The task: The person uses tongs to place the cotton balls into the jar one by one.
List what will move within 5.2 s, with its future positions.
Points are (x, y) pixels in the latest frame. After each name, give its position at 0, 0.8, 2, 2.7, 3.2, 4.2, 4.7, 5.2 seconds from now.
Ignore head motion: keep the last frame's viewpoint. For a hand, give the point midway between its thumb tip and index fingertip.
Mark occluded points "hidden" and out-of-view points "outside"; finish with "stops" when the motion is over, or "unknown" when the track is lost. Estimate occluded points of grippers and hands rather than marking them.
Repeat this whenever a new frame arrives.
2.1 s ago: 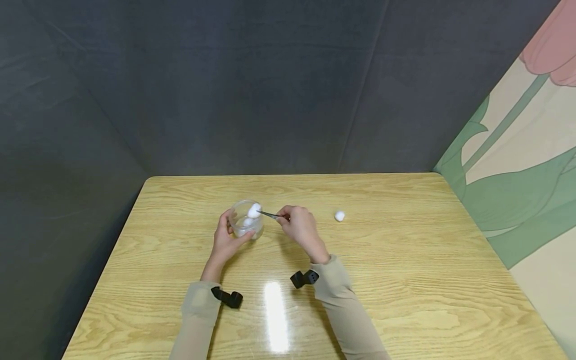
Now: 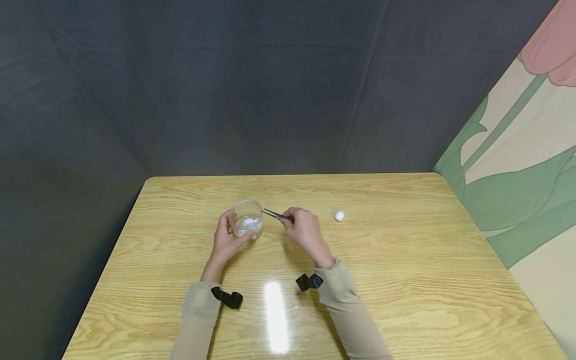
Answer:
metal tweezers: (278, 215) (288, 215) (306, 214) (316, 214) (323, 212) (333, 216) (341, 216) (348, 217)
right hand: (288, 219) (298, 219) (315, 218) (326, 218) (333, 217) (344, 221) (351, 222) (359, 223)

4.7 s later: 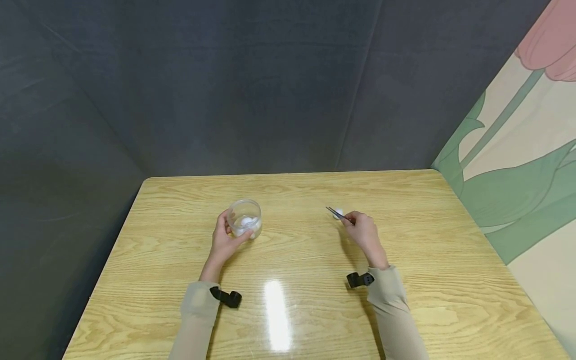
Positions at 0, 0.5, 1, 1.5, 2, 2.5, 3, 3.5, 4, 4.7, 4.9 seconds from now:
metal tweezers: (339, 215) (347, 215) (351, 217) (349, 220) (347, 221) (347, 219) (346, 217) (342, 215) (335, 217) (327, 218) (325, 217)
white cotton ball: (337, 214) (337, 214) (337, 214) (336, 215) (335, 215) (334, 214) (331, 209) (328, 208) (320, 209) (312, 209) (309, 210)
right hand: (350, 220) (357, 222) (362, 223) (359, 225) (357, 226) (357, 224) (355, 222) (351, 221) (345, 222) (337, 221) (334, 222)

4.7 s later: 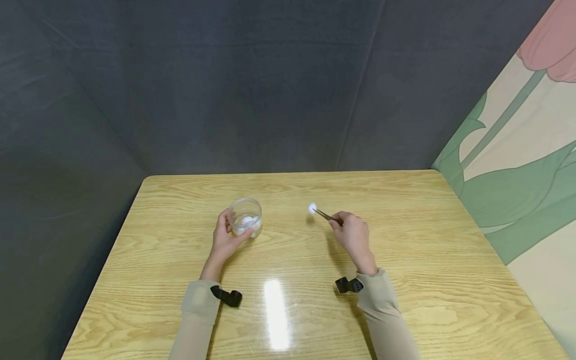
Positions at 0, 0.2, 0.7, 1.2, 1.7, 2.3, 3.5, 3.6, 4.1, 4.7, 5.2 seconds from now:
metal tweezers: (328, 217) (325, 217) (319, 215) (311, 214) (304, 214) (290, 214) (274, 216) (272, 216) (269, 215) (270, 215) (283, 213)
white cotton ball: (312, 208) (310, 209) (302, 207) (294, 207) (287, 206) (272, 207) (256, 209) (254, 210) (252, 210) (255, 214) (255, 214)
right hand: (337, 220) (335, 221) (328, 219) (321, 219) (313, 218) (300, 218) (283, 218) (281, 219) (279, 219) (280, 218) (292, 217)

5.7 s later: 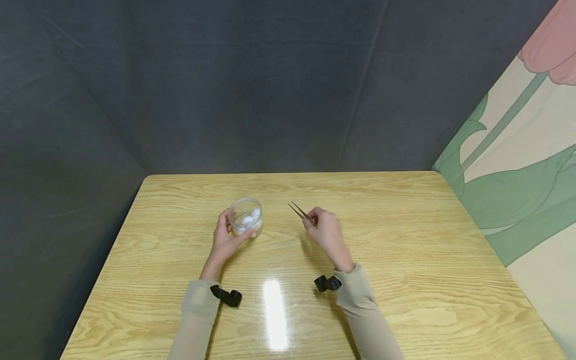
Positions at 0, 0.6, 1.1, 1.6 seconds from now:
metal tweezers: (301, 213) (322, 220) (331, 226) (335, 230)
right hand: (313, 220) (333, 228) (345, 236) (347, 237)

